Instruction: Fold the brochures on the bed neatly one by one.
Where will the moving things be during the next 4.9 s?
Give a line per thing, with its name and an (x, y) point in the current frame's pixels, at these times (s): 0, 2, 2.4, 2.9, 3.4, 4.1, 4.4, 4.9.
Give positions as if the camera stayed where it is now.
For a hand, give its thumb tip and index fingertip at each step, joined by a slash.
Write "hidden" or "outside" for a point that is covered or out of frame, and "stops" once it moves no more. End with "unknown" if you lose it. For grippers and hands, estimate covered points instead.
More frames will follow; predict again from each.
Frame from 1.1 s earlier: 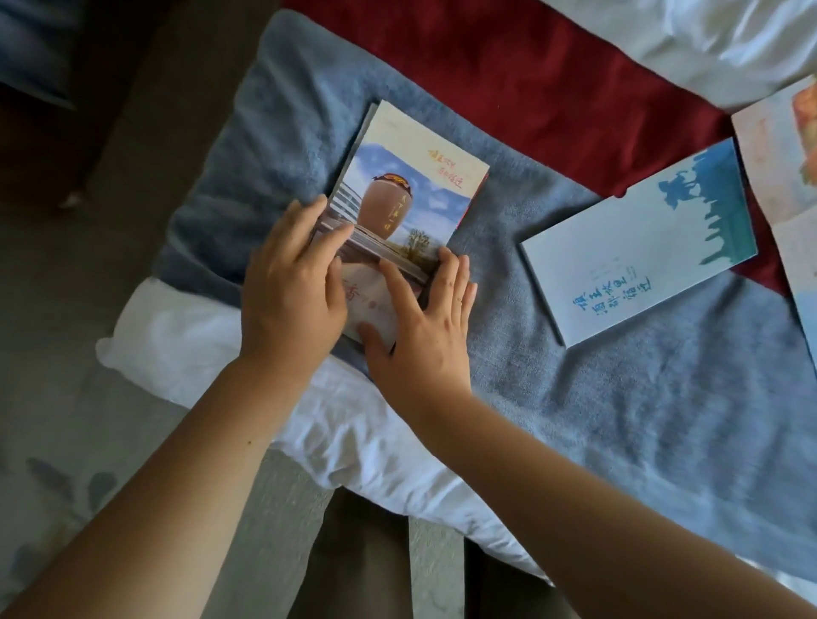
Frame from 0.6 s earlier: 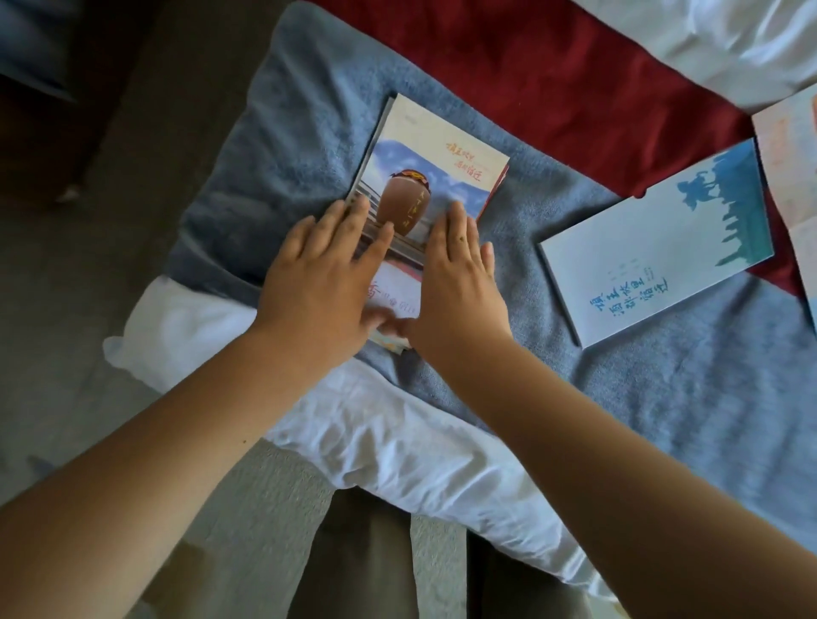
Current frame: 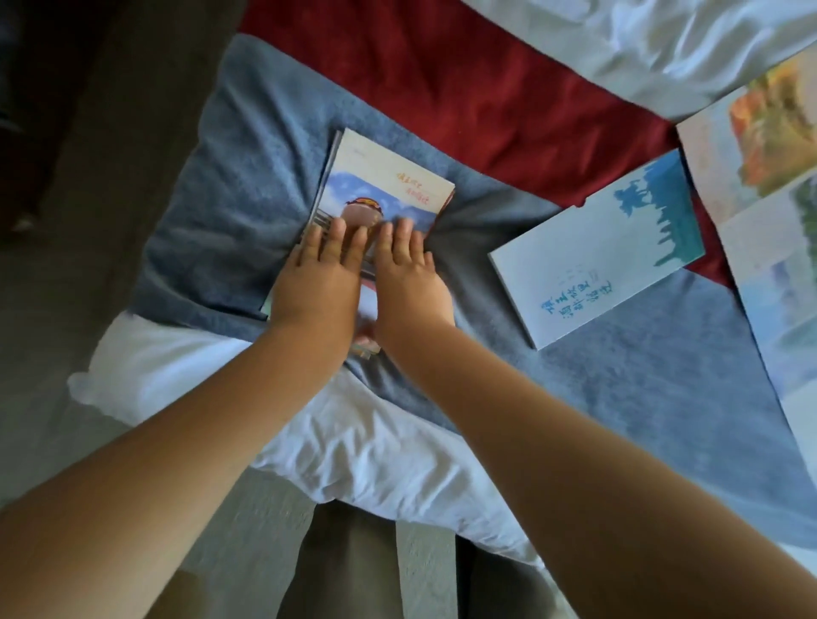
stack of folded brochures: (364, 243) (318, 238) stops
fold-out brochure with red monument cover: (772, 230) outside outside outside outside outside outside outside
left hand: (367, 298)/(361, 214) (768, 457)/(759, 426) (668, 293)/(712, 258) (615, 325)/(622, 268) (582, 339)/(568, 265) (638, 318)/(636, 239) (712, 403)/(672, 333) (678, 387)/(663, 321)
right hand: (369, 317)/(392, 220) (767, 362)/(795, 309) (761, 369)/(765, 323) (713, 393)/(731, 347) (700, 396)/(723, 353) (694, 389)/(717, 351) stops

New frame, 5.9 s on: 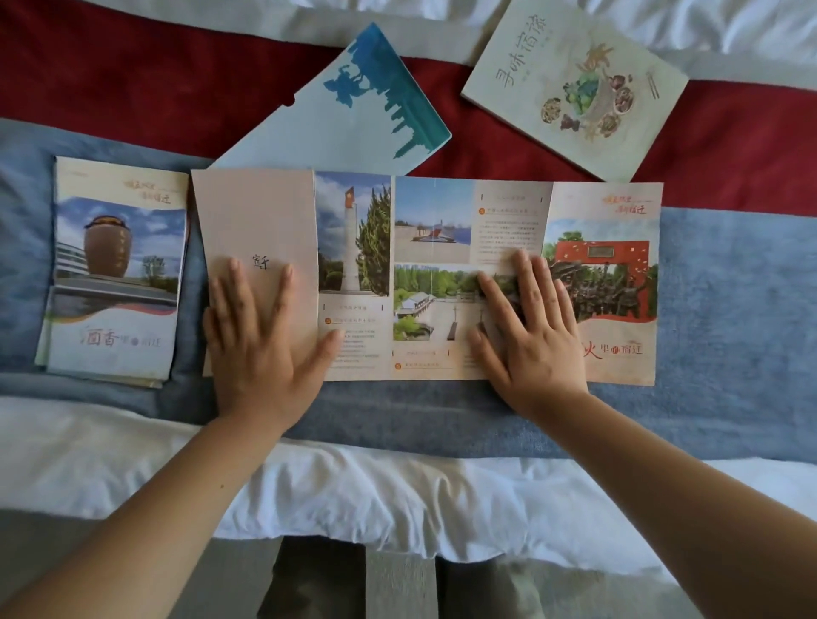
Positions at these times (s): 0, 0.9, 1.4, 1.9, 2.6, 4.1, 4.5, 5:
fold-out brochure with red monument cover: (428, 278) (541, 281) (549, 279) (536, 277) (349, 261) (91, 258) (107, 253) (132, 256)
left hand: (333, 330)/(282, 267) (530, 347)/(508, 263) (555, 328)/(517, 267) (544, 345)/(506, 271) (324, 327)/(284, 258) (70, 325)/(81, 273) (115, 315)/(94, 262) (105, 284)/(113, 237)
right hand: (479, 327)/(493, 270) (576, 320)/(609, 266) (587, 324)/(617, 271) (558, 312)/(579, 256) (347, 311)/(359, 251) (95, 321)/(119, 256) (110, 321)/(118, 245) (155, 310)/(167, 232)

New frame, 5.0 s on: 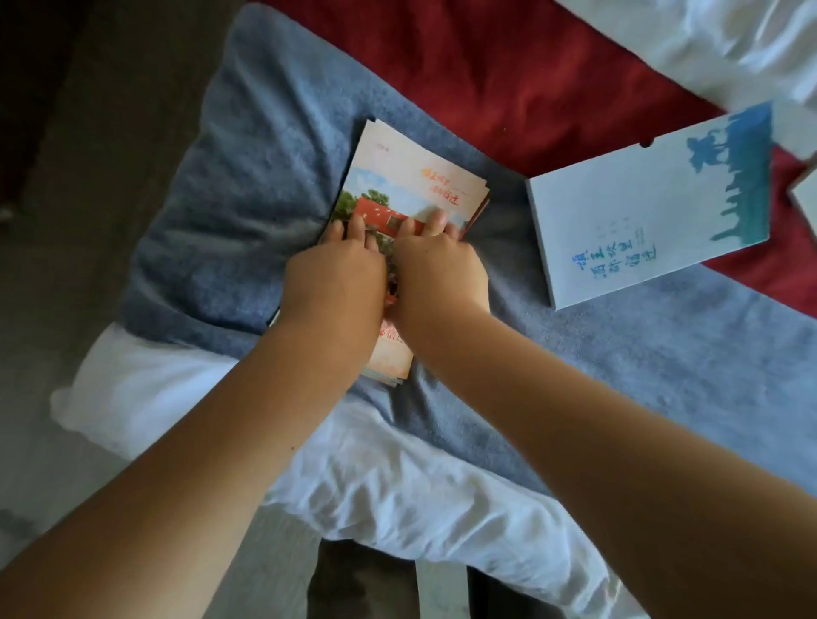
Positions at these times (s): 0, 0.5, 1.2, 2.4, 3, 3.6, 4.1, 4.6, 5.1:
fold-out brochure with red monument cover: (389, 243) (384, 260) stops
white and blue brochure sleeve: (651, 207) (651, 207) (696, 245) (662, 323) (624, 297) (632, 292) (619, 285) (629, 284) (624, 289)
pale green food booklet: (805, 198) (805, 198) (805, 198) (722, 269) (710, 296) (688, 296) (681, 309) (689, 309) (667, 309)
left hand: (356, 266)/(367, 211) (471, 283)/(480, 202) (808, 269)/(767, 197) (700, 426)/(703, 379) (642, 404)/(608, 311) (675, 385)/(608, 310) (658, 381)/(601, 307) (668, 381)/(627, 302) (660, 386)/(617, 308)
right hand: (383, 304)/(413, 220) (524, 244)/(485, 206) (725, 365)/(729, 311) (765, 347)/outside (714, 375)/(800, 331) (775, 366)/outside (724, 382)/outside (706, 400)/(814, 358) (690, 390)/(791, 344)

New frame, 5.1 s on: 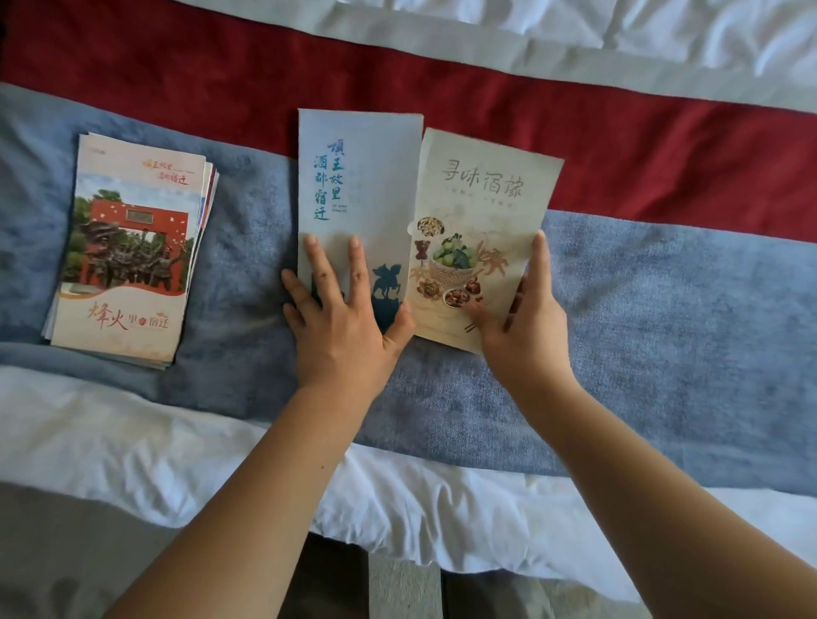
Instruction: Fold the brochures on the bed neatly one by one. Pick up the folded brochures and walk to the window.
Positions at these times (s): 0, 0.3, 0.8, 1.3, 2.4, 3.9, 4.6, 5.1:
stack of folded brochures: (133, 251) (133, 251) (133, 251) (133, 251) hidden (138, 240) (146, 258) (205, 301)
white and blue brochure sleeve: (356, 223) (359, 224) (360, 224) (364, 222) (128, 236) (138, 236) (141, 252) (199, 294)
pale green food booklet: (476, 243) (462, 242) (458, 241) (422, 178) (162, 182) (166, 181) (169, 191) (206, 214)
left hand: (407, 302)/(348, 240) (419, 328)/(347, 247) (377, 337)/(350, 232) (381, 325)/(355, 236) (159, 341)/(120, 255) (113, 306)/(100, 212) (93, 234)/(79, 195) (161, 288)/(134, 247)
right hand: (470, 306)/(542, 235) (470, 291)/(533, 214) (481, 277)/(504, 225) (400, 267)/(425, 208) (175, 313)/(160, 229) (155, 318)/(150, 235) (176, 256)/(224, 214) (255, 266)/(268, 218)

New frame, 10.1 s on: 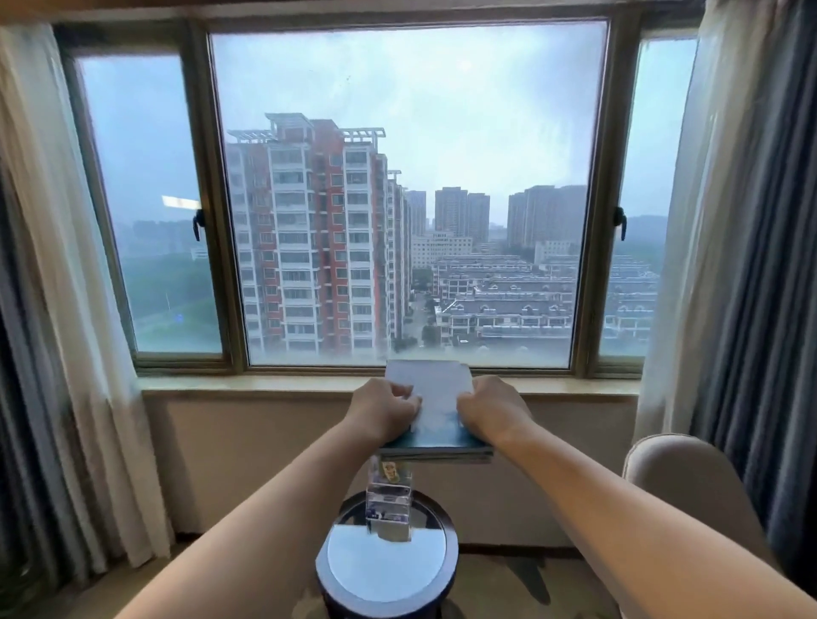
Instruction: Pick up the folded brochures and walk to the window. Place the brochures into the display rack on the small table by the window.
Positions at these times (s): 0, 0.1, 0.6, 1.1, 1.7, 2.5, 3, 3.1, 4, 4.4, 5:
stack of folded brochures: (434, 454) (413, 430) (390, 400) (394, 437) (382, 512) (381, 553) stops
white and blue brochure sleeve: (433, 406) (413, 390) (391, 370) (394, 411) (383, 509) (380, 551) (381, 554) (381, 555) (382, 511) (386, 443) (387, 434)
pale green food booklet: hidden hidden hidden (413, 395) (408, 456) (402, 535) (402, 539) (402, 539) (403, 504) (407, 439) hidden
left hand: (421, 398)/(413, 395) (402, 383)/(397, 379) (385, 365)/(380, 358) (391, 407)/(379, 397) (376, 511)/(370, 492) (384, 565)/(368, 537) (385, 572)/(371, 539) (385, 573)/(370, 539) (373, 502)/(368, 497) (377, 442)/(370, 416) (375, 436)/(380, 425)
right hand: (467, 401)/(468, 408) (444, 383)/(445, 393) (410, 361)/(412, 363) (408, 403)/(412, 408) (391, 508)/(397, 512) (392, 558)/(404, 552) (394, 561)/(404, 555) (394, 560)/(404, 556) (393, 521)/(401, 509) (400, 458)/(403, 441) (400, 432)/(397, 424)

